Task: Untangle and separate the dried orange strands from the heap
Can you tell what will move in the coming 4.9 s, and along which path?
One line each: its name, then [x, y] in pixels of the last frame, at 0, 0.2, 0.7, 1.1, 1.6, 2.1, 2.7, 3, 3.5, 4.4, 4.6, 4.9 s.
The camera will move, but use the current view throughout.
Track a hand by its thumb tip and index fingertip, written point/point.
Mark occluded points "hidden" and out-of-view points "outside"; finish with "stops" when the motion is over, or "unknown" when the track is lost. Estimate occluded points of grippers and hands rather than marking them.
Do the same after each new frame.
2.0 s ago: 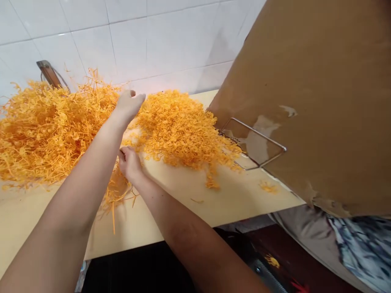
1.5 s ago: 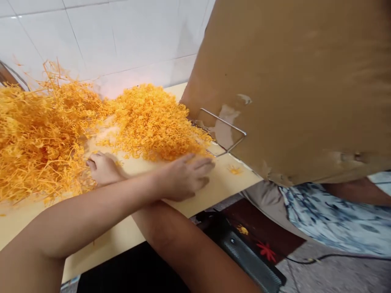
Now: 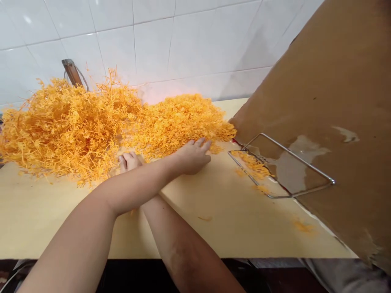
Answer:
tangled bunch of orange strands: [113, 167] [114, 168] [115, 171] [116, 173] [118, 176] [132, 165] [108, 199] [106, 190] [108, 191] [114, 190] [116, 189] [116, 181]
left hand: [201, 161]/[204, 158] [208, 177]/[206, 174] [181, 142]/[185, 143] [206, 186]/[198, 182] [215, 218]/[210, 221] [158, 177]/[163, 168] [113, 181]/[115, 174] [42, 248]/[45, 252] [32, 268]/[43, 263] [107, 175]/[112, 169] [111, 177]/[116, 174] [112, 179]/[117, 175]

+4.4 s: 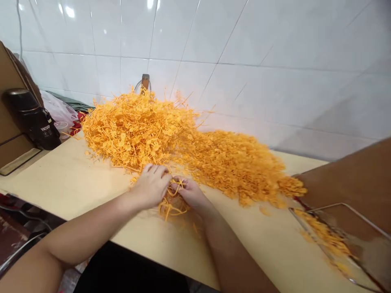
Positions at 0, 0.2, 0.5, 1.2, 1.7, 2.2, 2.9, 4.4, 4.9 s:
tangled bunch of orange strands: [171, 195] [170, 195] [173, 187] [167, 181] [172, 175] [177, 174] [182, 178] [148, 163] [187, 218]
left hand: [168, 179]/[170, 174] [167, 182]/[168, 180] [162, 183]/[166, 181] [160, 179]/[164, 178] [152, 169]/[159, 163] [160, 171]/[163, 164] [180, 176]/[182, 183] [152, 145]/[149, 147] [203, 237]/[193, 233]
right hand: [168, 183]/[171, 187] [168, 184]/[170, 187] [178, 159]/[183, 163] [164, 152]/[166, 154] [188, 186]/[187, 186] [194, 168]/[195, 168] [195, 175]/[191, 176] [148, 179]/[149, 177] unknown

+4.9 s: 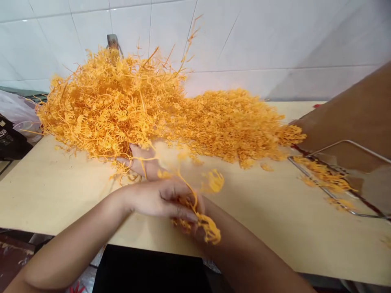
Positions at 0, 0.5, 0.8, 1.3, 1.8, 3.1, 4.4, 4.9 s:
tangled bunch of orange strands: [189, 208] [147, 155] [153, 160] [164, 163] [167, 167] [164, 164] [164, 162] [163, 160]
left hand: [212, 229]/[199, 223] [166, 165]/[158, 167] [162, 162]/[154, 167] [173, 162]/[170, 172] [182, 177]/[168, 196] [174, 165]/[168, 175] [165, 160]/[164, 170] [163, 162]/[156, 172]

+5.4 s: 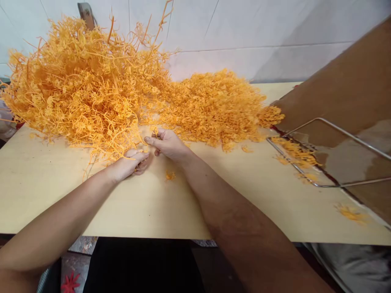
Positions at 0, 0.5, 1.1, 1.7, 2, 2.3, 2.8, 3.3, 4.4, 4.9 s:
left hand: [154, 160]/[142, 170] [143, 149]/[145, 150] [146, 143]/[150, 141] [147, 144]/[145, 148] [146, 140]/[145, 150] [143, 139]/[138, 151] [145, 150]/[140, 160] [142, 145]/[136, 159] [154, 139]/[150, 152] [151, 146]/[150, 147]
right hand: [144, 135]/[153, 139] [139, 145]/[155, 151] [137, 152]/[149, 171] [144, 139]/[150, 157] [141, 137]/[150, 157] [140, 137]/[150, 158] [137, 142]/[150, 148] [140, 136]/[143, 143] [142, 128]/[147, 139] [145, 134]/[149, 143]

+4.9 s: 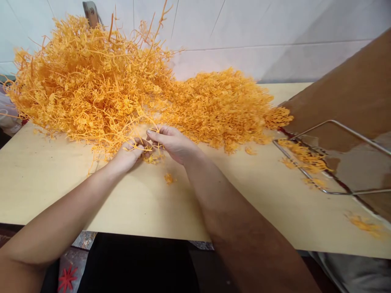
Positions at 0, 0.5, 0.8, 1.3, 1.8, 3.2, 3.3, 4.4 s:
tangled bunch of orange strands: [148, 146] [147, 148] [148, 148] [146, 138] [146, 143] [154, 127] [153, 127] hidden
left hand: [150, 144]/[149, 145] [152, 145]/[149, 148] [150, 151]/[145, 153] [141, 153]/[135, 156] [150, 143]/[146, 147] [153, 153]/[151, 156] [164, 163]/[158, 157] [239, 93]/[237, 99]
right hand: [144, 132]/[148, 141] [149, 134]/[152, 142] [147, 130]/[153, 141] [157, 114]/[163, 129] [146, 124]/[150, 137] [170, 102]/[169, 123] [170, 102]/[169, 123] [153, 141]/[150, 132]

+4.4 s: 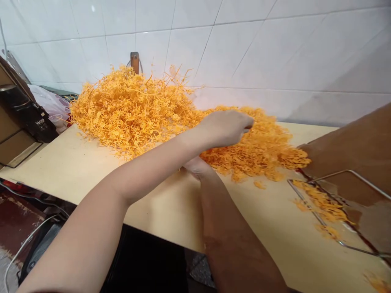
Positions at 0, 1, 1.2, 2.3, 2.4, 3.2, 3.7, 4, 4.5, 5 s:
left hand: [245, 130]/[245, 134] [163, 184]/[170, 184] [147, 146]/[151, 132] [166, 141]/[165, 130] [165, 141]/[165, 134] [157, 147]/[162, 140] [156, 149]/[161, 142] [153, 148]/[157, 144] [149, 147]/[155, 144] [149, 145]/[150, 146]
right hand: [167, 154]/[166, 147] [152, 152]/[155, 153] [160, 147]/[162, 150] [161, 145]/[165, 156] [161, 143]/[165, 155] [158, 143]/[160, 151] [164, 139]/[166, 151] [155, 146]/[162, 157] [159, 144]/[163, 156] [145, 151]/[152, 164]

